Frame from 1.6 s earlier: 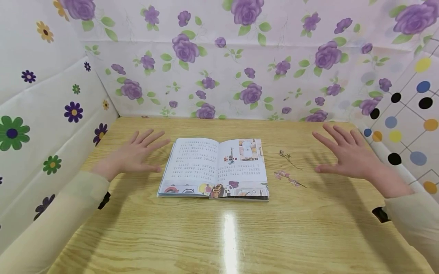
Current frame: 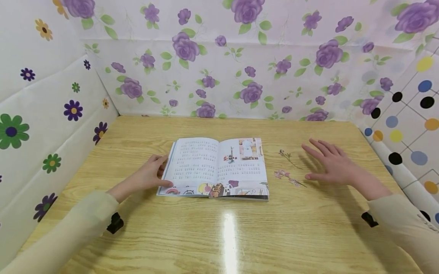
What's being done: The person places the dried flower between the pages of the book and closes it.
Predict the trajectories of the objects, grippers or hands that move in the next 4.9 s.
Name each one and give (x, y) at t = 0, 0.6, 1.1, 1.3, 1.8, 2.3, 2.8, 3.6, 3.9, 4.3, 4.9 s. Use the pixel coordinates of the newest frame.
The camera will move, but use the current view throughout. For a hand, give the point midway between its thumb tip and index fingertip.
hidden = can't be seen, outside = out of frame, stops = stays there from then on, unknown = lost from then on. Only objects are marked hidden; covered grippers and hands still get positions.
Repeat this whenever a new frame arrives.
thin dark dried flower sprig: (287, 158) (287, 158) (287, 158) (287, 158) (287, 158) (285, 158) (288, 163) (286, 149) (285, 145) (271, 140) (248, 149)
right hand: (299, 161) (296, 164) (295, 168) (295, 167) (295, 167) (295, 165) (295, 166) (295, 159) (291, 155) (278, 151) (255, 157)

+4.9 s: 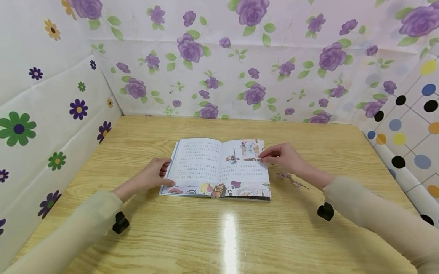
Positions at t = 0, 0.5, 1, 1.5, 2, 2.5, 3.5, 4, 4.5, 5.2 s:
thin dark dried flower sprig: (251, 150) (237, 157) (237, 161) stops
right hand: (258, 158) (245, 165) (242, 170) (242, 170) (242, 171) (242, 171) (246, 169) (247, 179) (249, 188) (258, 186)

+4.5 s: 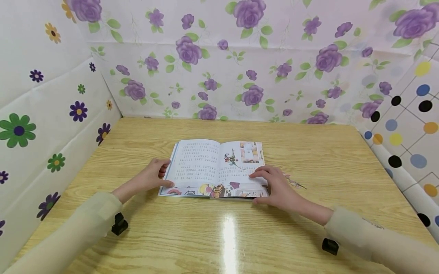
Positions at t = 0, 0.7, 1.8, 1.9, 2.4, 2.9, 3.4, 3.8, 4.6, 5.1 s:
right hand: (248, 188) (257, 186) (261, 169) (261, 166) (258, 153) (254, 145) (247, 137) (238, 132) (208, 127) (188, 131)

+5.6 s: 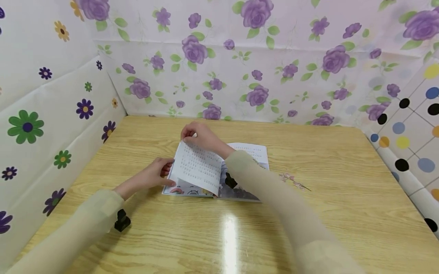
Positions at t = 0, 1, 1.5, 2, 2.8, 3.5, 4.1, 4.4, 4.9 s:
right hand: (182, 139) (181, 154) (181, 156) (183, 158) (184, 156) (218, 142) (264, 160) (282, 169) (299, 176)

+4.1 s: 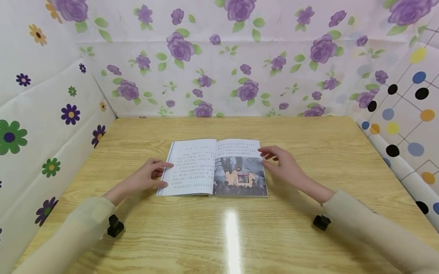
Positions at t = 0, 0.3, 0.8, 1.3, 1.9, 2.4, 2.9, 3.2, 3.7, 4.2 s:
pink dried flower sprig: (284, 174) (284, 174) (284, 174) (284, 174) (284, 174) (287, 174) (288, 184) (286, 179) (286, 177) (282, 162)
right hand: (256, 155) (275, 163) (291, 169) (300, 179) (300, 181) (300, 180) (299, 179) (299, 178) (298, 173) (291, 156)

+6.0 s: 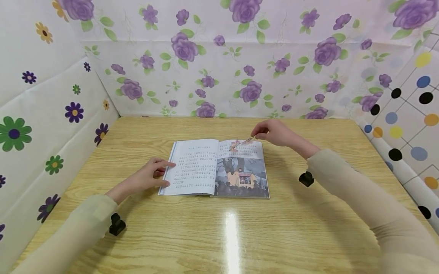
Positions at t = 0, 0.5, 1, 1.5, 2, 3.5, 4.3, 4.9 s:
pink dried flower sprig: (241, 145) (233, 149) (230, 153) (228, 158) stops
right hand: (251, 137) (243, 142) (239, 147) (239, 152) (239, 154) (254, 156) (261, 170) (260, 170)

